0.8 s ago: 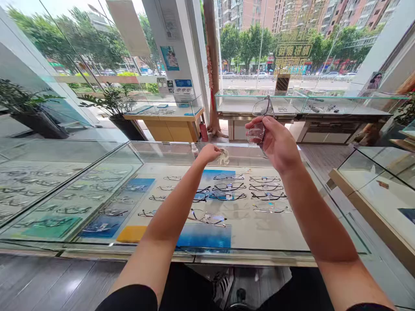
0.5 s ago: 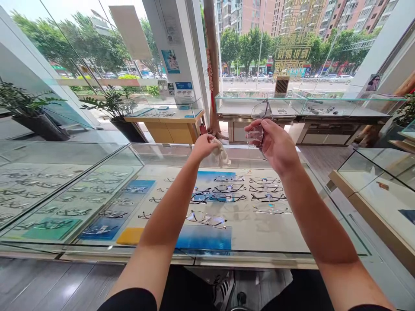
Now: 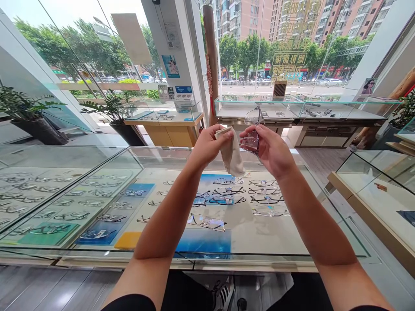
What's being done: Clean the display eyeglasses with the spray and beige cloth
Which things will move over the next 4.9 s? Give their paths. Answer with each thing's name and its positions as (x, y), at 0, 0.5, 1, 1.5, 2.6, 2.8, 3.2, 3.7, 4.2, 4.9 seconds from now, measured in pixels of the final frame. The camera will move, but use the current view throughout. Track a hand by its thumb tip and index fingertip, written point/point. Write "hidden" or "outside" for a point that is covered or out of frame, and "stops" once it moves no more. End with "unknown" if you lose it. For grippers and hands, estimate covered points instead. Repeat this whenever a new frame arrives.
beige cleaning cloth: (231, 152) (234, 159) (239, 156) (242, 152) (238, 153) (240, 153) (233, 158) (240, 157) (239, 161) (240, 155)
left hand: (235, 132)/(229, 138) (238, 134)/(233, 139) (240, 133)/(229, 140) (246, 136)/(234, 141) (242, 137)/(241, 136) (239, 134)/(241, 135) (232, 130)/(225, 137) (240, 135)/(237, 140) (250, 138)/(241, 136) (247, 135)/(244, 138)
right hand: (254, 124)/(248, 132) (249, 127)/(245, 134) (245, 132)/(240, 136) (247, 129)/(242, 133) (250, 128)/(244, 131) (249, 128)/(244, 131) (246, 129)/(239, 136) (249, 127)/(243, 132) (250, 128)/(244, 130) (252, 127)/(244, 128)

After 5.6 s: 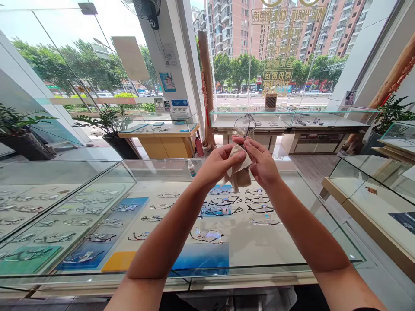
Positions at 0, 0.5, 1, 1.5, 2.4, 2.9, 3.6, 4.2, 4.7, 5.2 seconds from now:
beige cleaning cloth: (239, 168) (237, 170) (237, 166) (237, 170) (235, 168) (234, 157) (233, 160) (229, 161) (224, 158) (226, 159)
dark half-rim eyeglasses: (244, 135) (246, 135) (249, 136) (250, 136) (244, 136) (243, 135) (244, 135) (244, 137) (232, 149) (233, 148)
left hand: (249, 154)/(244, 155) (245, 149)/(246, 155) (243, 145)/(240, 150) (242, 146)/(241, 154) (242, 144)/(242, 152) (249, 152)/(245, 148) (247, 151)/(245, 148) (227, 136)/(231, 147) (227, 137)/(230, 146) (239, 151)/(232, 147)
right hand: (243, 140)/(236, 140) (243, 143)/(236, 140) (247, 140)/(240, 138) (249, 140)/(243, 138) (242, 142)/(231, 143) (243, 141)/(237, 142) (243, 142)/(238, 144) (247, 140)/(246, 144) (234, 157)/(236, 163) (235, 155)/(235, 161)

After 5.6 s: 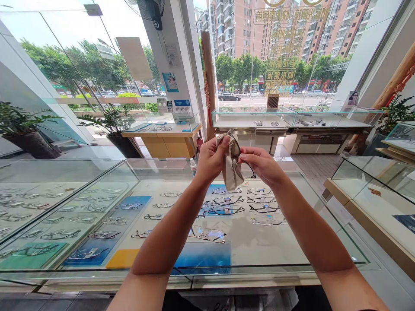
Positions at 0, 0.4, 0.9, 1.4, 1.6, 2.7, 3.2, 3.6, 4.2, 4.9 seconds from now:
beige cleaning cloth: (231, 162) (232, 161) (233, 163) (226, 166) (226, 167) (125, 204) (145, 199) stops
dark half-rim eyeglasses: (236, 150) (239, 150) (238, 150) (231, 154) (229, 155) (248, 175) (252, 165) (255, 141) (238, 136) (240, 136)
left hand: (231, 137)/(230, 152) (243, 151)/(236, 145) (231, 139)/(234, 149) (225, 133)/(228, 152) (215, 135)/(220, 149) (151, 182)/(134, 171) (247, 176)/(242, 141) (243, 152)/(227, 125) (233, 145)/(211, 126) (234, 145)/(218, 127)
right hand: (239, 156)/(240, 163) (240, 154)/(239, 158) (239, 153)/(239, 158) (232, 159)/(230, 163) (234, 159)/(235, 166) (249, 172)/(251, 177) (253, 163)/(256, 173) (313, 116)/(304, 124) (250, 153)/(267, 123) (252, 143)/(263, 128)

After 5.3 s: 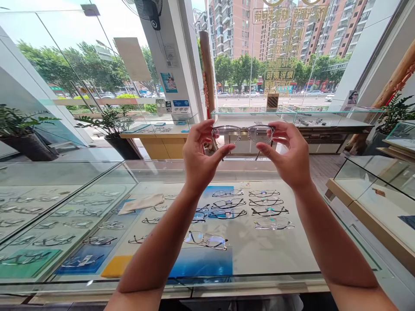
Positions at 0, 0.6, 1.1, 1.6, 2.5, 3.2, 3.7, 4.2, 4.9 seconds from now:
left hand: (235, 147)/(215, 123) (234, 144)/(216, 126) (230, 141)/(214, 123) (228, 140)/(214, 124) (227, 140)/(213, 128) (233, 142)/(212, 129) (231, 141)/(211, 127) stops
right hand: (256, 143)/(266, 126) (256, 143)/(265, 125) (257, 142)/(265, 122) (257, 141)/(264, 120) (258, 141)/(262, 120) (258, 144)/(260, 123) (257, 143)/(264, 120) (257, 143)/(264, 120) (259, 143)/(264, 116)

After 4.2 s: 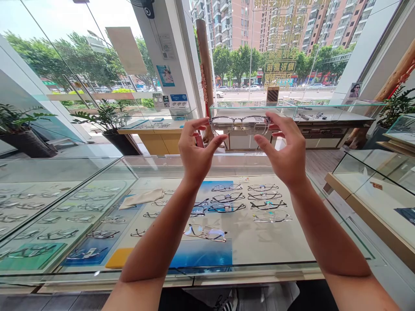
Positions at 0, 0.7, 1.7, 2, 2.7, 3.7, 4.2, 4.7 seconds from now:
dark half-rim eyeglasses: (239, 124) (239, 123) (238, 126) (240, 128) (242, 130) (212, 167) (192, 196) (203, 181)
left hand: (227, 133)/(210, 121) (227, 135)/(206, 118) (233, 136)/(207, 116) (234, 137)/(208, 117) (236, 143)/(211, 118) (198, 178)/(185, 171) (193, 202)/(195, 204) (192, 182)/(195, 184)
right hand: (255, 137)/(262, 113) (257, 137)/(262, 110) (268, 127)/(259, 109) (275, 122)/(254, 114) (275, 123)/(260, 118) (221, 175)/(223, 176) (192, 208)/(186, 203) (242, 180)/(257, 190)

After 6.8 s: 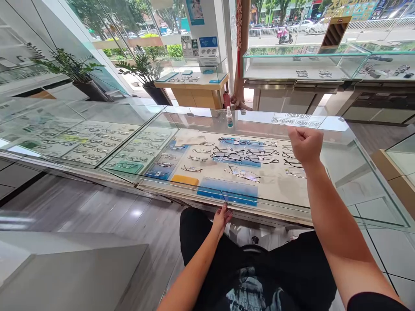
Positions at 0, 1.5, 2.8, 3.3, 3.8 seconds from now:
wide display case drawer: (237, 175) (234, 177) (228, 188) (222, 186) (222, 186)
thin light-framed eyeglasses: (295, 174) (295, 174) (313, 174) (308, 172) (310, 183)
left hand: (227, 201)/(224, 208) (234, 209)/(230, 210) (228, 234)/(225, 232) (222, 259)/(230, 252) (221, 230)/(224, 237)
right hand: (291, 129)/(305, 143) (300, 179)/(309, 198) (310, 172)/(310, 174) (310, 175)/(312, 178) (313, 187)/(320, 191)

